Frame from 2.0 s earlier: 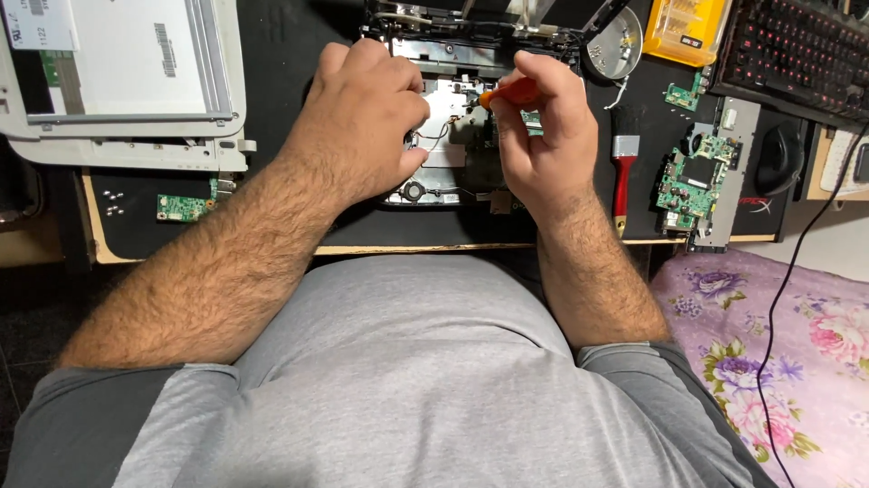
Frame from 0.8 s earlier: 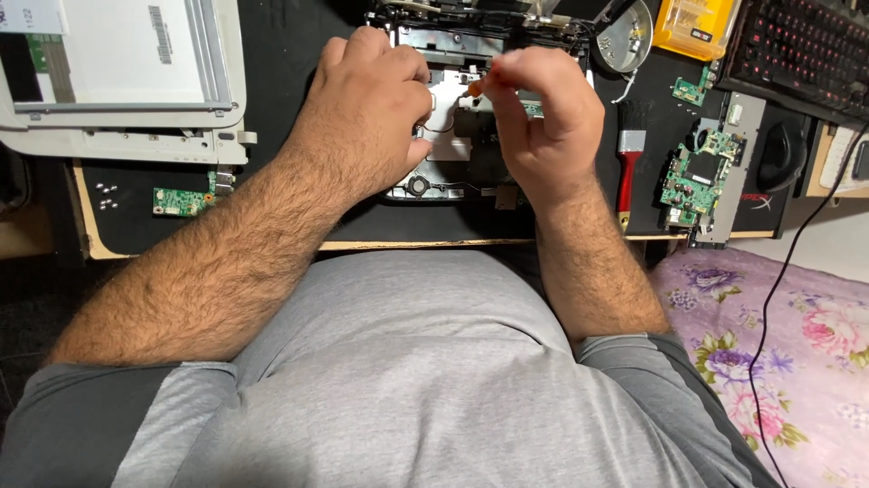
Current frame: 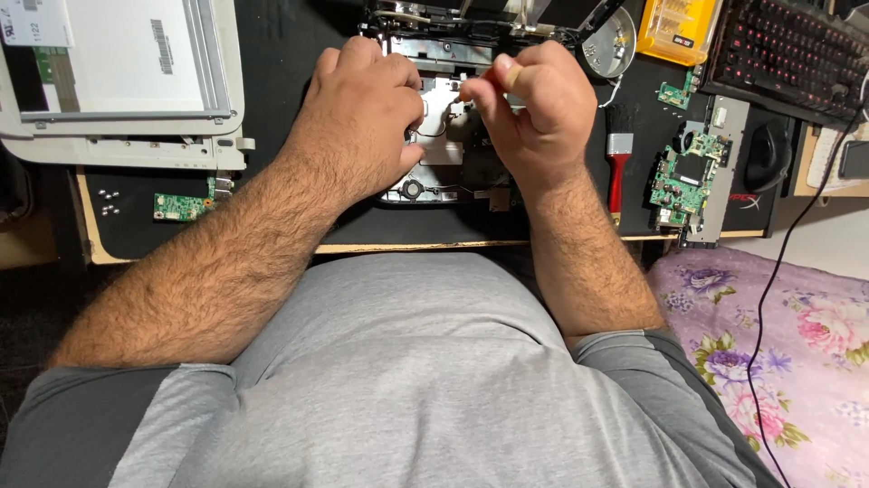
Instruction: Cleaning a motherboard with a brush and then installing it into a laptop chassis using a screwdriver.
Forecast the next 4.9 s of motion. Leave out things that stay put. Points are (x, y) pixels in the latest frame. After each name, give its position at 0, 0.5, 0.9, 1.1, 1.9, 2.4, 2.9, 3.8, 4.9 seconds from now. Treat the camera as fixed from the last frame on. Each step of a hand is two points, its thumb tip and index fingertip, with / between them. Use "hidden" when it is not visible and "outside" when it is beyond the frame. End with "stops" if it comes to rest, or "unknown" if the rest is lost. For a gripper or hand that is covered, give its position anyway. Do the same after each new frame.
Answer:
orange and red screwdriver: (489, 80) (481, 81) (476, 86) (484, 76) (482, 91) (486, 87) (501, 105) (480, 87) (528, 187)
left hand: (417, 155)/(409, 123) (421, 156)/(407, 128) (420, 152)/(408, 125) (418, 151)/(407, 125) (420, 155)/(409, 125) (420, 156)/(407, 125) (421, 156)/(410, 123) (418, 153)/(410, 121) outside/(222, 4)
right hand: (470, 84)/(501, 81) (503, 78)/(496, 58) (494, 73)/(499, 58) (493, 80)/(495, 32) (476, 91)/(491, 83) (478, 86)/(500, 71) (475, 100)/(496, 96) (470, 87)/(473, 68) (532, 187)/(553, 184)

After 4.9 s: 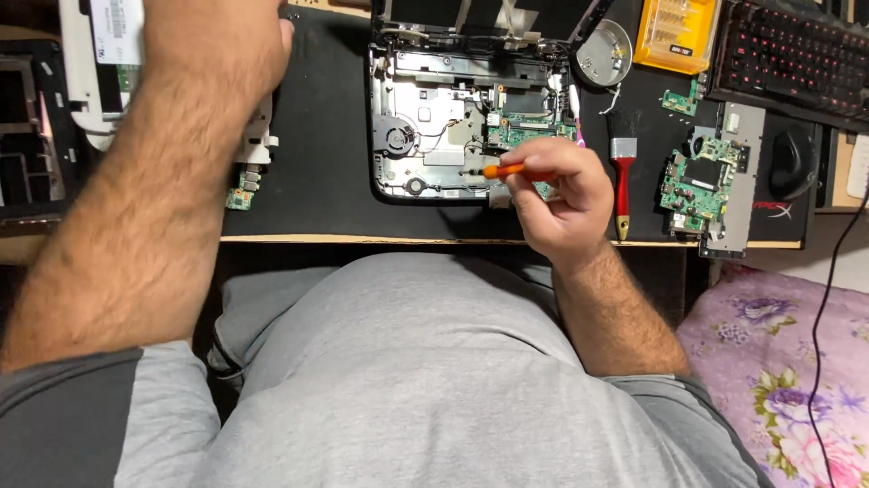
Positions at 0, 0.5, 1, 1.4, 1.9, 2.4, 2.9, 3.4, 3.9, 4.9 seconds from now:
orange and red screwdriver: (509, 171) (542, 193) (553, 191) (572, 155) (547, 146) (537, 160) (556, 159) (440, 101) (416, 89) (406, 84)
left hand: (279, 28)/(259, 33) (278, 20)/(255, 20) (347, 30)/(346, 41) (481, 123)/(484, 126) (482, 118)/(492, 124) (488, 125)/(493, 129) (460, 144)/(472, 105) (392, 172)/(390, 148) (384, 170)/(383, 156) (386, 171)/(382, 153)
right hand: (515, 172)/(531, 165) (541, 197)/(563, 190) (557, 201)/(586, 190) (585, 177)/(623, 168) (559, 163)/(592, 161) (546, 186)/(564, 188) (567, 174)/(601, 172) (443, 109)/(457, 84) (408, 95)/(411, 67) (400, 89)/(397, 62)

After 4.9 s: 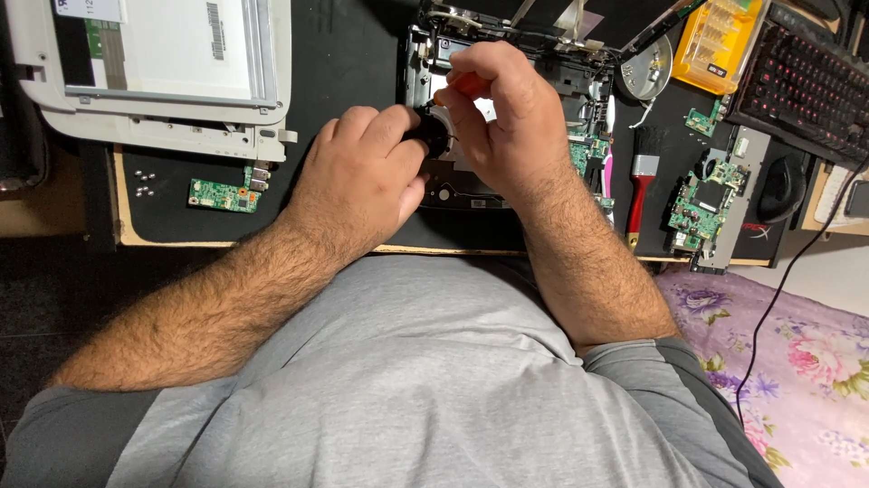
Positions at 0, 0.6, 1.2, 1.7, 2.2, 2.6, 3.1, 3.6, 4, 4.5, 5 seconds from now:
orange and red screwdriver: (459, 87) (440, 109) (446, 99) (458, 90) (451, 91) (473, 97) (454, 80) (456, 78) (456, 96) (459, 101) (457, 86)
left hand: (413, 174)/(412, 154) (428, 173)/(430, 112) (422, 174)/(425, 128) (421, 176)/(417, 136) (450, 105)/(448, 90) (457, 102)/(473, 42) (443, 114)/(461, 82) (431, 94)/(434, 73) (453, 109)/(447, 95) (454, 116)/(454, 98) (456, 116)/(462, 86)
right hand: (448, 88)/(457, 62) (443, 105)/(445, 90) (447, 92)/(457, 85) (459, 91)/(476, 92) (463, 97)/(474, 99) (460, 110)/(489, 102) (465, 92)/(449, 97) (453, 93)/(447, 106) (446, 97)/(478, 97) (441, 98)/(490, 108) (441, 91)/(477, 99)

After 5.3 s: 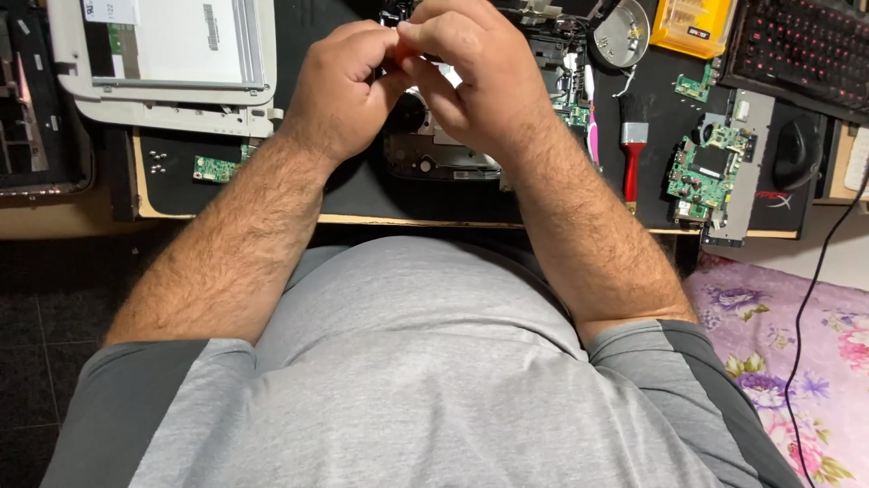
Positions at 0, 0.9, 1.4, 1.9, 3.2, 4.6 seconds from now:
left hand: (415, 62)/(414, 63) (422, 71)/(412, 61) (420, 66)/(411, 61) (423, 69)/(412, 54) (406, 60)/(405, 56) (411, 79)/(403, 63)
right hand: (408, 54)/(406, 34) (396, 54)/(440, 54) (391, 51)/(417, 42) (414, 46)/(402, 39) (402, 57)/(403, 18) (399, 66)/(412, 63)

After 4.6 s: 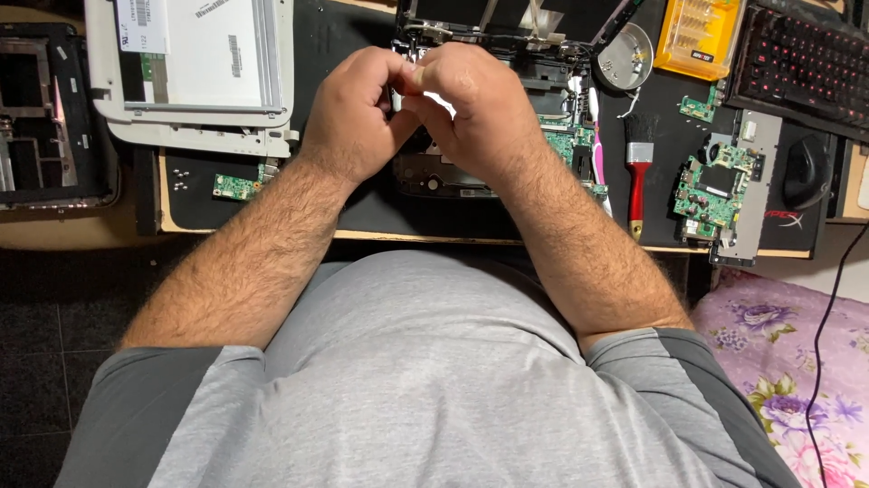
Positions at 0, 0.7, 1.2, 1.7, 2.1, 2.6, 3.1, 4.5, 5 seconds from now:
orange and red screwdriver: (411, 85) (441, 111) (500, 211) (514, 205) (578, 52) (562, 28) (558, 41) (561, 53) (536, 88)
tiny dark screw: hidden hidden hidden hidden hidden (473, 44) (475, 57) (478, 57) (474, 89)
left hand: (417, 103)/(409, 89) (401, 123)/(403, 64) unknown
right hand: (405, 93)/(417, 90) (434, 116)/(439, 105) (516, 214)/(525, 196) (536, 207)/(548, 190) (609, 73)/(641, 40) (604, 46)/(627, 26) (599, 64)/(624, 47) (594, 81)/(621, 66) (565, 105)/(589, 85)

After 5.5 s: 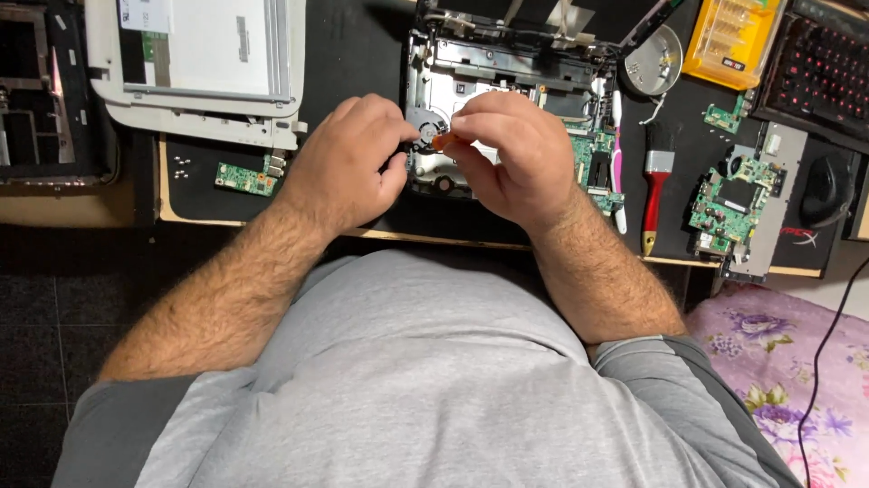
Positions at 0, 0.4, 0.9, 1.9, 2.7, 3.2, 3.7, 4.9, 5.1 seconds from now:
orange and red screwdriver: (445, 140) (429, 141) (421, 135) (423, 131) (424, 135) (431, 139) (422, 148) (423, 133) (431, 137)
left hand: (402, 155)/(409, 139) (402, 163)/(408, 142) (416, 165)/(413, 138) (432, 150)/(431, 133) (428, 162)/(432, 132) (430, 152)/(435, 128) (429, 162)/(424, 137) (430, 141)/(431, 142) (430, 152)/(424, 140)
right hand: (443, 143)/(451, 122) (431, 138)/(434, 124) (430, 139)/(423, 117) (421, 146)/(418, 129) (407, 148)/(437, 132) (409, 148)/(442, 130) (396, 157)/(429, 135) (416, 139)/(423, 126) (414, 160)/(447, 133)

